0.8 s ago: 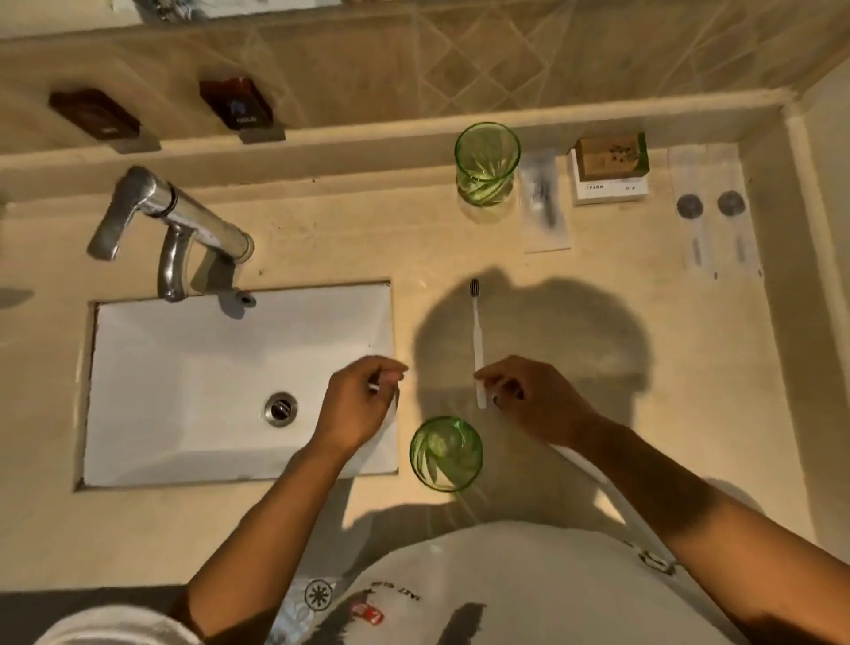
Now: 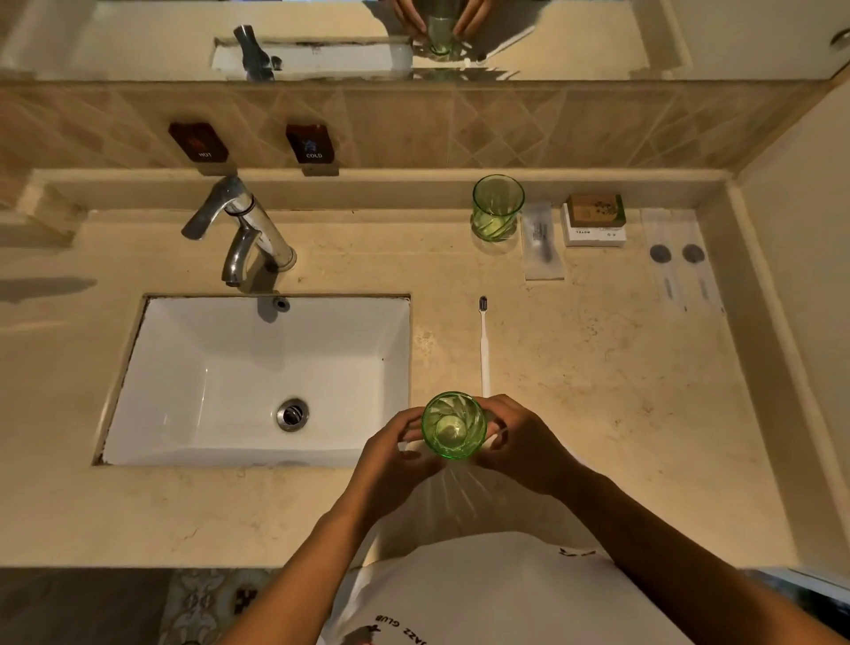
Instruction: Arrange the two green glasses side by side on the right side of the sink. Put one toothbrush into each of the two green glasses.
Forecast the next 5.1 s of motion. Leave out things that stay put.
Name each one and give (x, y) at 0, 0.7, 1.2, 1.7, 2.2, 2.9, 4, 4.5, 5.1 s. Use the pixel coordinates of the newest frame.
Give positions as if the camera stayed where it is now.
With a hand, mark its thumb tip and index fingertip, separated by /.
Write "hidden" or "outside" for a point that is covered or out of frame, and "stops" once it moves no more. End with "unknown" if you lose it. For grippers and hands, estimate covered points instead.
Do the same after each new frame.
green drinking glass: (454, 426) (425, 219) (432, 205) (430, 206) stops
white toothbrush with dark bristles: (560, 483) (560, 483) (560, 483) (560, 483) (560, 483) (560, 483) (539, 447) (549, 345) (522, 168)
left hand: (445, 461)/(437, 411) (407, 240)/(412, 209) (413, 222)/(414, 201) (413, 222)/(415, 202) (412, 223)/(412, 203) (425, 291)/(432, 285) (500, 376)/(492, 386) (549, 353)/(564, 364) (515, 171)/(522, 163)
right hand: (467, 457)/(468, 402) (425, 243)/(430, 210) (430, 227)/(438, 202) (426, 227)/(439, 200) (425, 226)/(441, 198) (496, 290)/(492, 278) (552, 443)/(552, 442) (568, 326)/(566, 323) (533, 153)/(536, 150)

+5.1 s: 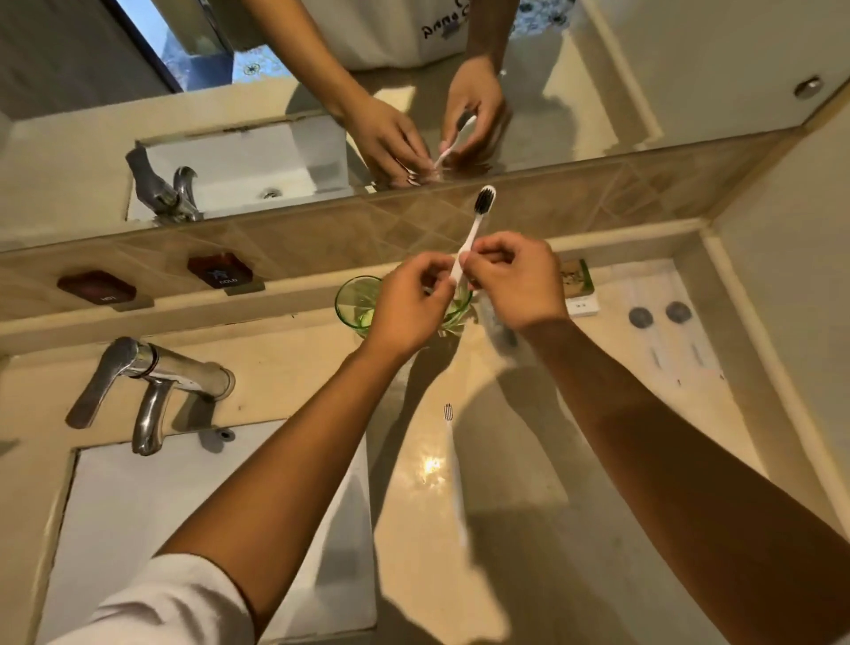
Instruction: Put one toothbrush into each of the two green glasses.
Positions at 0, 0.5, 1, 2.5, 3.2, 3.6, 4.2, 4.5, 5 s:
white toothbrush with dark bristles: (464, 253) (453, 265) (452, 274) (461, 269) stops
white toothbrush with striped bristles: (457, 476) (457, 476) (457, 476) (457, 476) (457, 476) (451, 468) (415, 418) (373, 283) (379, 268)
left hand: (448, 275)/(455, 264) (444, 271)/(449, 259) (422, 314)/(415, 291) (404, 328)/(402, 303) (424, 498)/(428, 490) (461, 511)/(456, 504) (386, 458)/(391, 444) (325, 362)/(312, 351) (329, 347)/(314, 333)
right hand: (462, 256)/(466, 251) (459, 252)/(464, 253) (461, 261)/(461, 266) (469, 269)/(470, 274) (477, 486)/(473, 485) (453, 477)/(454, 487) (413, 409)/(416, 399) (371, 289)/(376, 290) (382, 268)/(385, 272)

